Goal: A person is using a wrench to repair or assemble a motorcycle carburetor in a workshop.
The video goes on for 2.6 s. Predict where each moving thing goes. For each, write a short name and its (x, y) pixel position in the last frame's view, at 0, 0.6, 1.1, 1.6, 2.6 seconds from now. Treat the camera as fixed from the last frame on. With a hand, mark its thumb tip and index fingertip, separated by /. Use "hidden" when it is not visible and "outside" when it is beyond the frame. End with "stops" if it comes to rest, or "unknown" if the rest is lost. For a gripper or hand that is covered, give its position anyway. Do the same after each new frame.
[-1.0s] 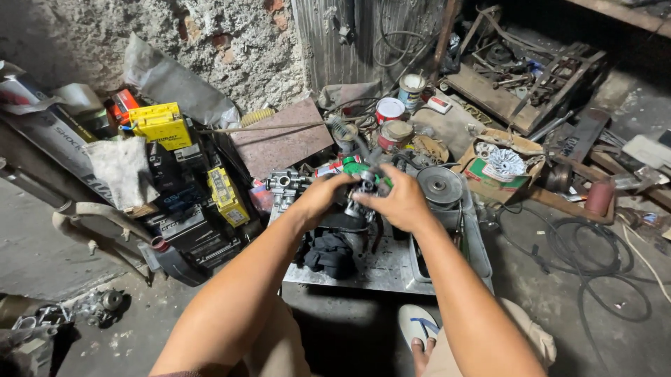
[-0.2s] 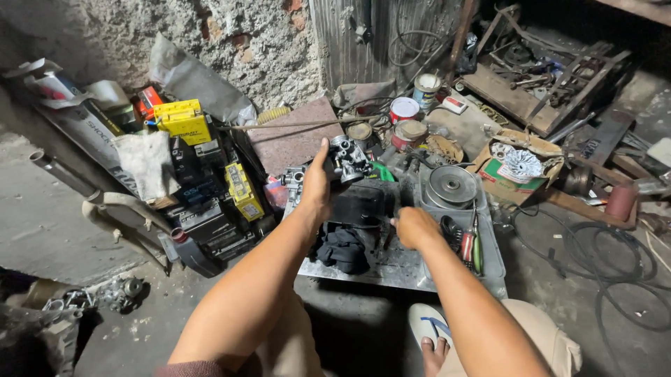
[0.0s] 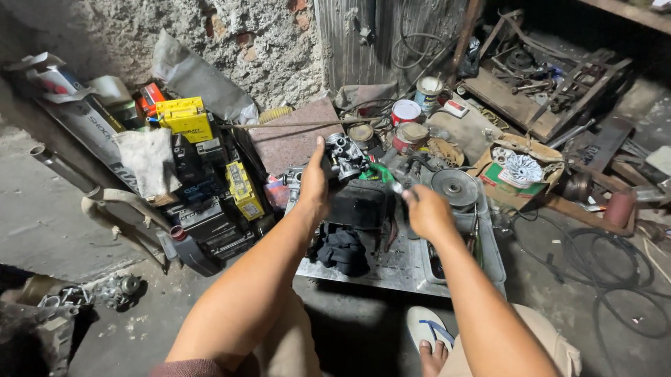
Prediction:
left hand: (323, 134)/(333, 149) (323, 136)/(327, 158) (317, 144)/(320, 163) (320, 144)/(325, 164) (325, 141)/(298, 162)
right hand: (402, 201)/(408, 200) (402, 183)/(400, 185) (397, 187)/(400, 189) stops

